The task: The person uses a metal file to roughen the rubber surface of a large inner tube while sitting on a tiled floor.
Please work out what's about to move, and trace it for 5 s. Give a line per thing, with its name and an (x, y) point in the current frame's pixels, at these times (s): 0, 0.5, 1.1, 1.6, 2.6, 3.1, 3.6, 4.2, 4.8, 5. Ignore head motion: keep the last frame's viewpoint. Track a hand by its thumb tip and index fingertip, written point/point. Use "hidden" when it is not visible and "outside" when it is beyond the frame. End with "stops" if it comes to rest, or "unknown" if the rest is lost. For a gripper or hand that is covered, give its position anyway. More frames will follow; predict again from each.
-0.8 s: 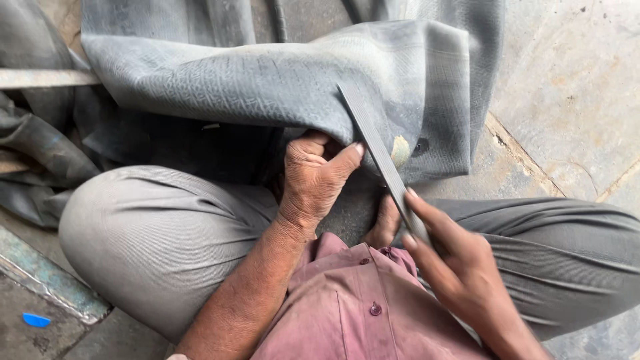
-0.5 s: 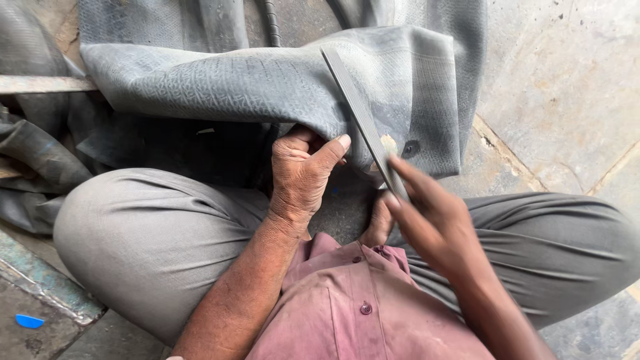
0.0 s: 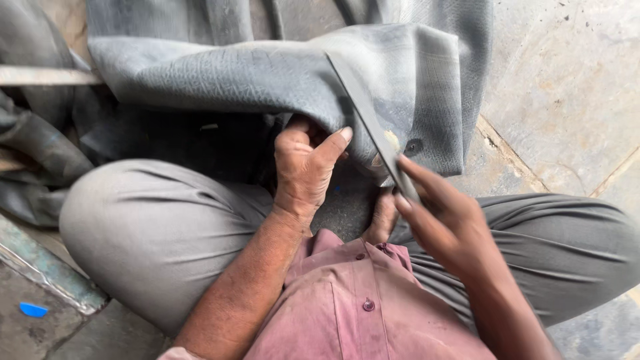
flat metal file: (372, 128) (378, 131) (377, 161) (376, 162) (380, 156) (374, 150) (372, 151) (352, 117) (361, 115) (384, 162)
left hand: (348, 135)/(345, 130) (350, 137)/(349, 135) (349, 141)/(346, 147) (349, 143)/(342, 153) (345, 137)/(338, 146) (341, 139)/(336, 143) (345, 138)/(340, 145) (345, 136)/(339, 147) (351, 130)/(346, 138) (350, 137)/(348, 147)
right hand: (400, 206)/(403, 162) (402, 209)/(404, 164) (406, 231)/(408, 184) (401, 224)/(401, 177) (407, 216)/(405, 173) (403, 214)/(400, 172) (399, 215)/(400, 172) (381, 188)/(381, 148) (384, 180)/(384, 136) (420, 230)/(414, 186)

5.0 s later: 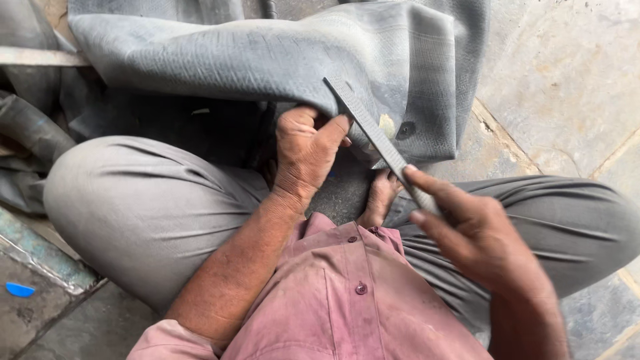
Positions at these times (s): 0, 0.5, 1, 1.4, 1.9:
flat metal file: (379, 144) (375, 142) (372, 132) (383, 134) (375, 142)
left hand: (344, 118)/(343, 129) (346, 117)/(347, 122) (348, 119)/(332, 142) (344, 119)/(338, 136) (341, 122)/(332, 145)
right hand: (414, 212)/(409, 168) (405, 206)/(404, 163) (399, 197)/(398, 155) stops

